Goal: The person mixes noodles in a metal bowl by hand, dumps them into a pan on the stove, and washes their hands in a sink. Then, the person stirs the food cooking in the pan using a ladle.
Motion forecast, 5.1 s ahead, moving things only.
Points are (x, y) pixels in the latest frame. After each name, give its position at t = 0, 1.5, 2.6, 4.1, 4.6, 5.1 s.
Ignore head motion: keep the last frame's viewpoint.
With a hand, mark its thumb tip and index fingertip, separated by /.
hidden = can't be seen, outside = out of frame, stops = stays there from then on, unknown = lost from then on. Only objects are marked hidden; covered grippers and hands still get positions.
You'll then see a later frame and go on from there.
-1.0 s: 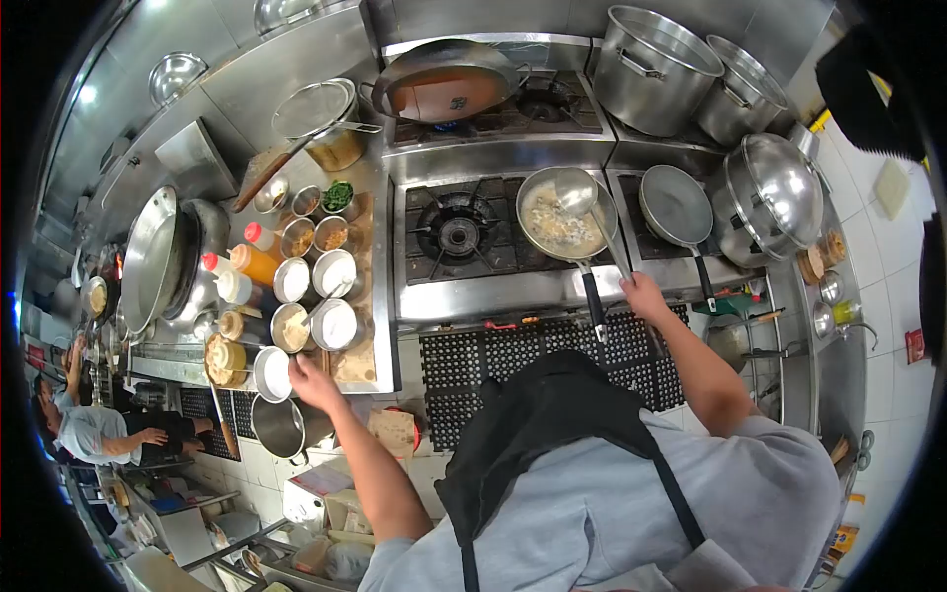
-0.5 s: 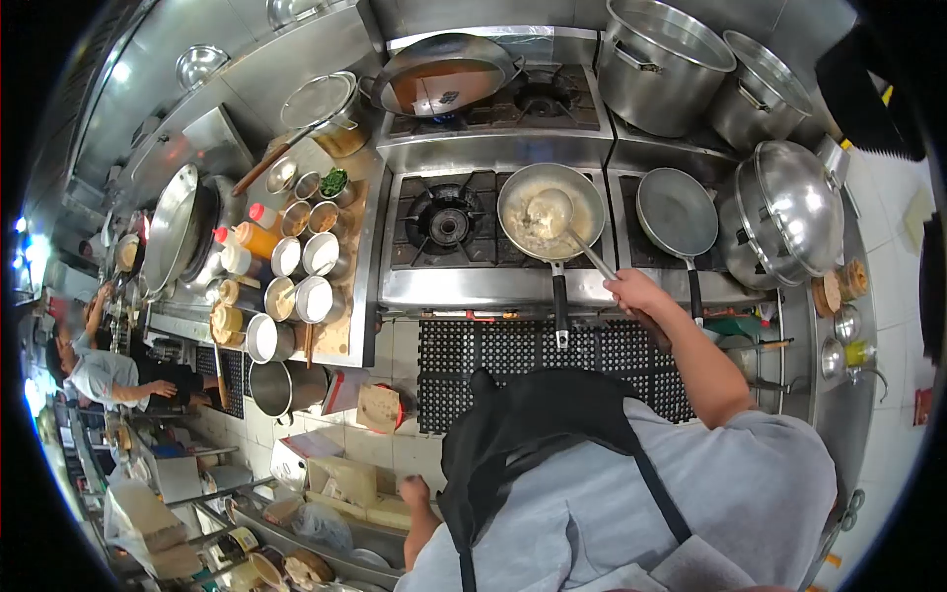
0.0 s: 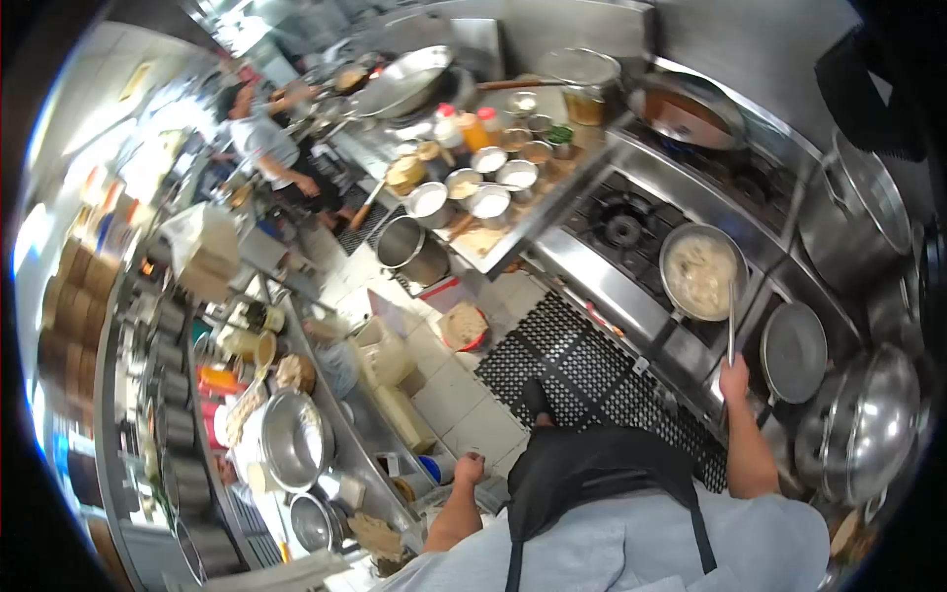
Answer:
left hand: (482, 457)/(477, 457) (481, 481)/(479, 482) (484, 485)/(482, 485) (487, 480)/(488, 481) stops
right hand: (725, 359)/(729, 359) (730, 348)/(735, 355) (734, 353)/(738, 361) (731, 356)/(739, 351) (732, 351)/(736, 359) (722, 347)/(731, 333)

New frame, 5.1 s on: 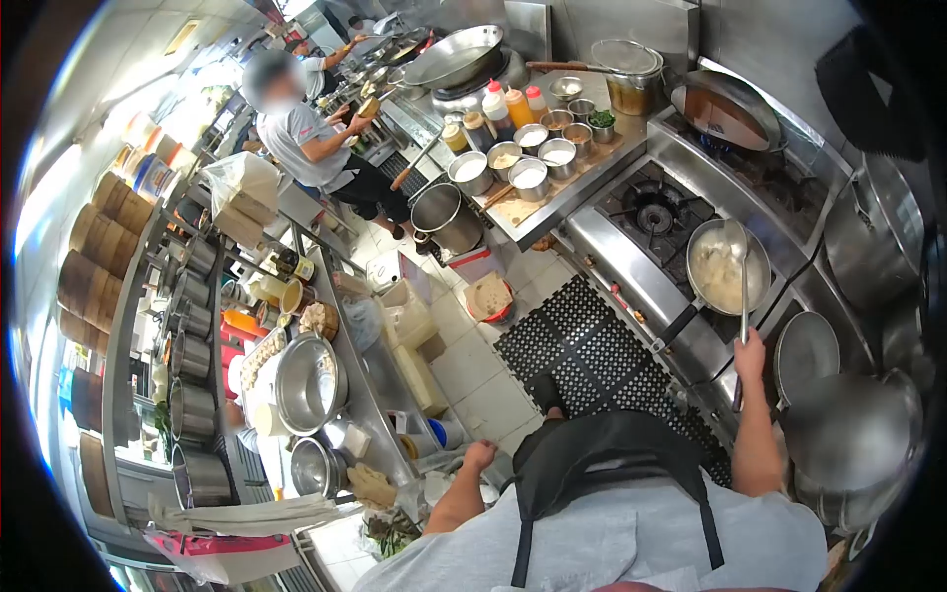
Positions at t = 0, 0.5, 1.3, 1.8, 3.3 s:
long metal ladle: (744, 300) (731, 317) (730, 330) (753, 328) (747, 323)
right hand: (738, 341)/(748, 328) (731, 348)/(733, 350) (723, 353)/(725, 361) (746, 358)/(752, 353) (735, 354)/(747, 342)

